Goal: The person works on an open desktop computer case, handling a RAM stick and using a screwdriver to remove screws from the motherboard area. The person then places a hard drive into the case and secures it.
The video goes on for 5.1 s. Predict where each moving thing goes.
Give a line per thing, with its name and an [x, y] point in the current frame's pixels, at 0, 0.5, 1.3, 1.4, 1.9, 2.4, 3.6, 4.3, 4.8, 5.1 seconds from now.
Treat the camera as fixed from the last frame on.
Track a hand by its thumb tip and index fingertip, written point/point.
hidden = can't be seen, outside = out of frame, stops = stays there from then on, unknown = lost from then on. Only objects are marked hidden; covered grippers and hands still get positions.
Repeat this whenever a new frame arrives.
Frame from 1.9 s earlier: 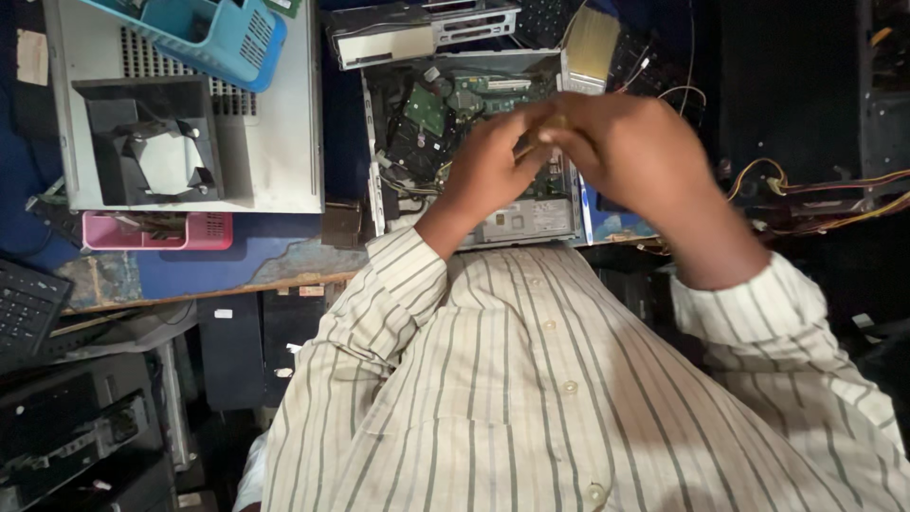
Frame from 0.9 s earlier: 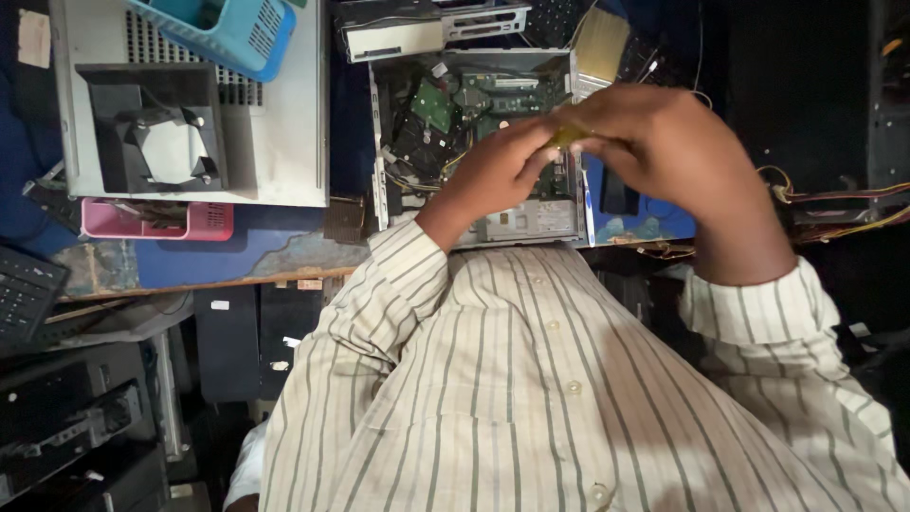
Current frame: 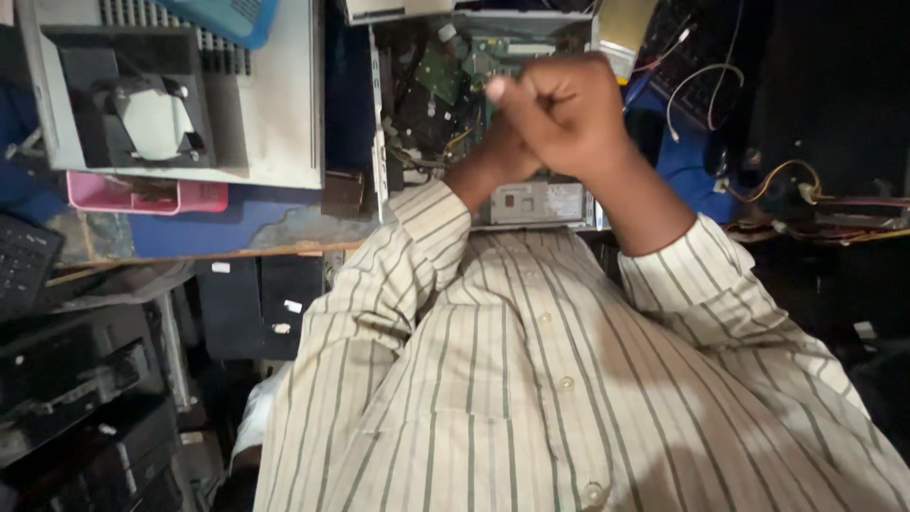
long yellow screwdriver: [545, 102] [551, 113] [562, 132] [587, 121] [580, 98] [590, 83] [588, 86] [588, 84] [588, 89] [580, 85]
left hand: [580, 130]/[579, 111] [562, 129]/[566, 101] [564, 145]/[573, 126] [564, 146]/[577, 118] [561, 129]/[565, 103] [571, 108]/[582, 75] [582, 105]/[586, 81] [585, 107]/[585, 82] [573, 114]/[582, 76] [553, 104]/[562, 87]
right hand: [495, 85]/[544, 120] [561, 40]/[559, 58] [583, 147]/[569, 113] [558, 127]/[585, 91] [582, 124]/[591, 81] [595, 108]/[608, 68] [593, 110]/[603, 75] [592, 108]/[602, 70] [575, 96]/[619, 84] [605, 106]/[618, 48]

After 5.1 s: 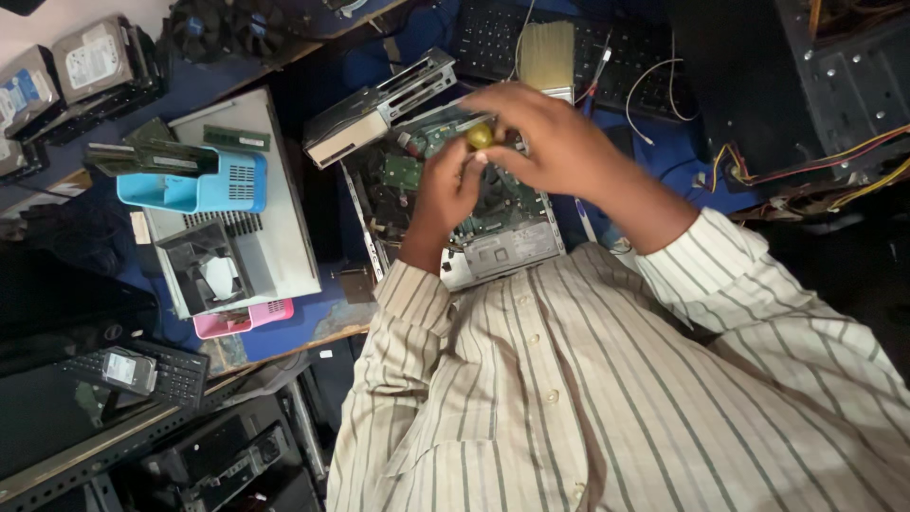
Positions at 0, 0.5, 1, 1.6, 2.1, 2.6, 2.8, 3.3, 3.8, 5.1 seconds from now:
long yellow screwdriver: [479, 138] [472, 138] [483, 131] [489, 141] [492, 145] [496, 148] [485, 151] [486, 159] [467, 150] [495, 174]
left hand: [479, 153]/[480, 137] [488, 152]/[476, 135] [490, 146]/[482, 128] [502, 153]/[486, 134] [504, 151]/[494, 130] [500, 153]/[492, 128] [501, 154]/[486, 116] [504, 155]/[498, 131] [494, 141]/[492, 134] [519, 160]/[516, 149]
right hand: [487, 156]/[476, 109] [459, 162]/[484, 130] [465, 145]/[499, 119] [469, 166]/[501, 132] [476, 165]/[502, 131] [475, 174]/[506, 137] [506, 155]/[479, 141] [499, 171]/[481, 133] [607, 123]/[626, 102] [611, 167]/[643, 136]

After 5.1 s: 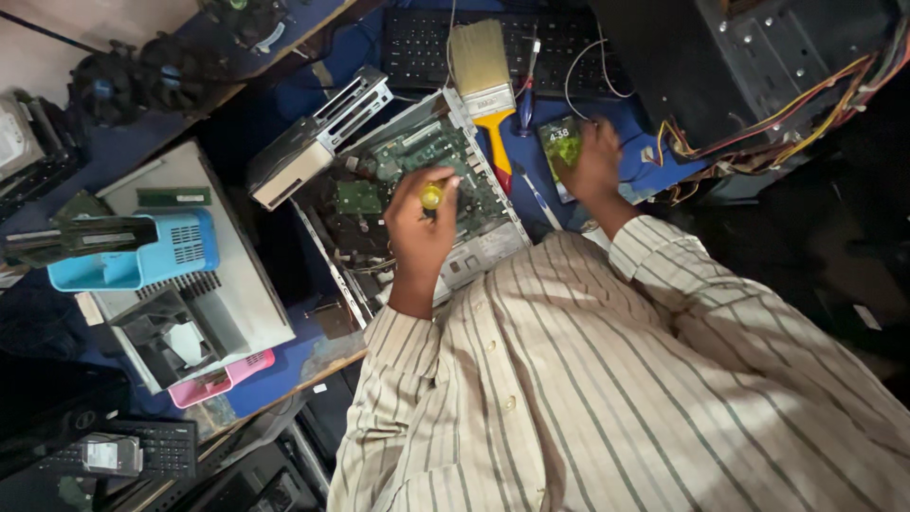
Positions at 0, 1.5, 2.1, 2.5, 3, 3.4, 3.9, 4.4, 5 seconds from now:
long yellow screwdriver: [431, 198] hidden [424, 148] [422, 147] [419, 147] [438, 148] [428, 145] [417, 141] [424, 136]
left hand: [452, 180]/[447, 171] [448, 157]/[444, 133] [467, 138]/[455, 132] [464, 144]/[454, 134] [465, 136]/[455, 129] [470, 143]/[451, 128] [467, 142]/[466, 122] [464, 143]/[454, 128] [471, 161]/[444, 137]
right hand: [557, 160]/[581, 125] [454, 167]/[394, 175] [427, 187]/[447, 135] [412, 174]/[430, 136] [421, 183]/[423, 146] [409, 133]/[444, 115] [430, 167]/[424, 152] [380, 178]/[433, 149] [388, 147]/[458, 148]

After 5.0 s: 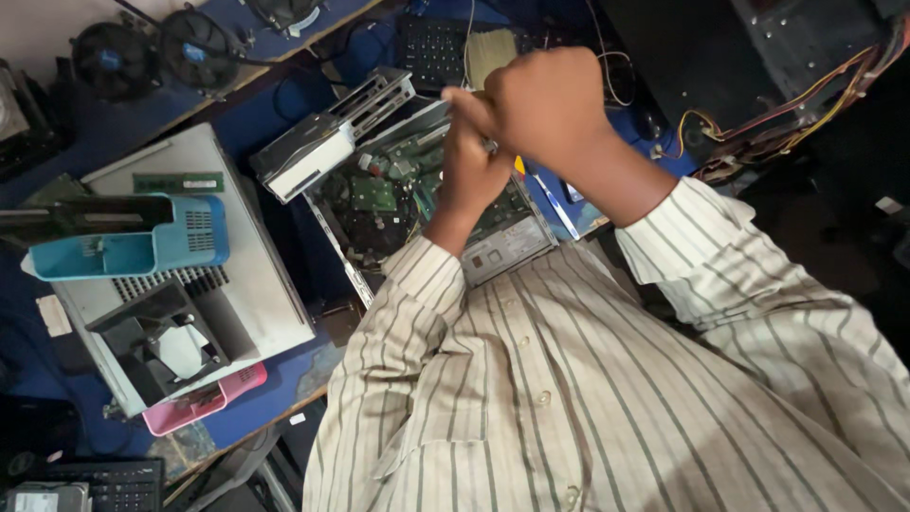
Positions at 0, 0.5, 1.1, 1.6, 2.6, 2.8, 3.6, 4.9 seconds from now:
long yellow screwdriver: [483, 102] hidden hidden [491, 114] [504, 151] [514, 159] [520, 163] [518, 168]
left hand: [522, 130]/[498, 106] [509, 127]/[490, 104] [507, 125]/[495, 111] [520, 135]/[509, 118] [497, 177]/[497, 157] [505, 180]/[507, 156] [514, 183]/[516, 156] [517, 185]/[517, 158]
right hand: [454, 107]/[518, 112] [457, 138]/[482, 114] [485, 138]/[462, 122] [458, 139]/[477, 99] [484, 172]/[486, 137] [490, 175]/[496, 144] [495, 179]/[502, 150] [492, 185]/[498, 156]

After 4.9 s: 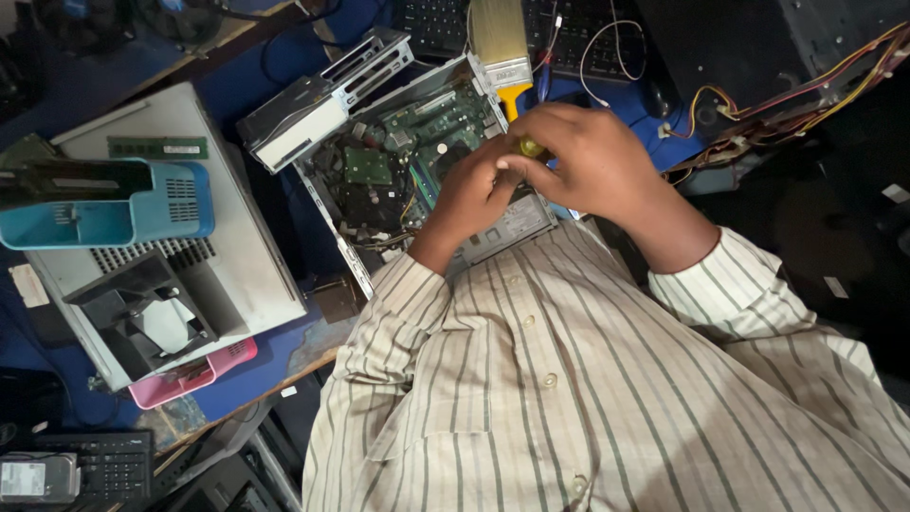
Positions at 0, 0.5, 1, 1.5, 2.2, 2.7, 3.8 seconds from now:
long yellow screwdriver: [529, 146] [525, 149] [510, 146] [519, 141] [502, 137] [495, 164] [632, 168]
left hand: [525, 164]/[526, 135] [519, 170]/[520, 142] [512, 159]/[506, 140] [516, 159]/[513, 139] [507, 153]/[505, 137] [514, 157]/[508, 137] [434, 236]/[425, 225]
right hand: [504, 165]/[511, 134] [502, 164]/[508, 135] [524, 159]/[499, 127] [501, 164]/[533, 129] [493, 167]/[516, 135] [504, 164]/[492, 139] [638, 213]/[633, 203]

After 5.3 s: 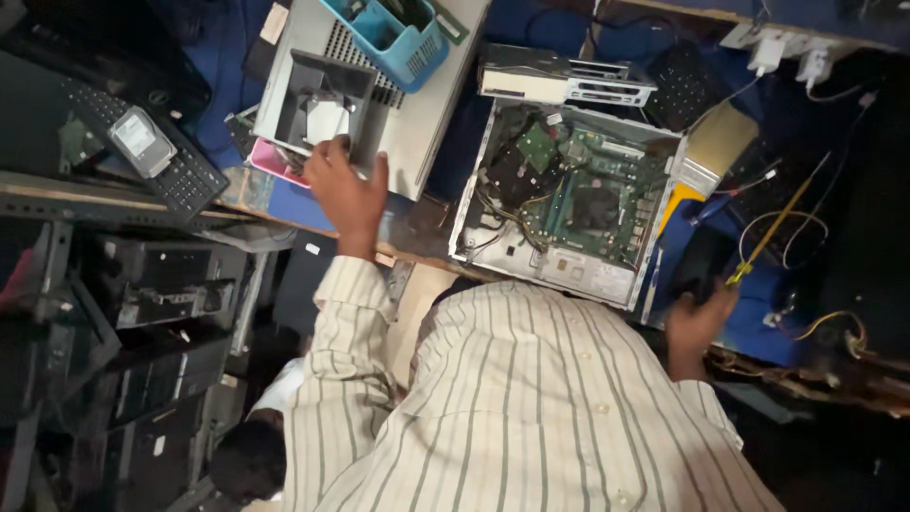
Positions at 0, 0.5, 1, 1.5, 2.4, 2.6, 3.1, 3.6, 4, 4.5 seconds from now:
black plastic fan shroud: [323, 105] [327, 109] [563, 189] [612, 215] [599, 207] stops
left hand: [377, 161]/[350, 144] [353, 166]/[346, 153] [548, 274]/[564, 262] [551, 233]/[549, 206] [547, 240]/[545, 222] [547, 241]/[548, 218] [550, 233]/[556, 219] [545, 227]/[547, 219] stops
right hand: [686, 296]/[717, 279] [652, 277]/[684, 259] [577, 252]/[577, 268] [641, 243]/[649, 255] [633, 223]/[650, 209] [629, 225]/[650, 211] [626, 225]/[650, 208] [630, 247]/[652, 209] [628, 253]/[647, 214] [625, 246]/[643, 218]

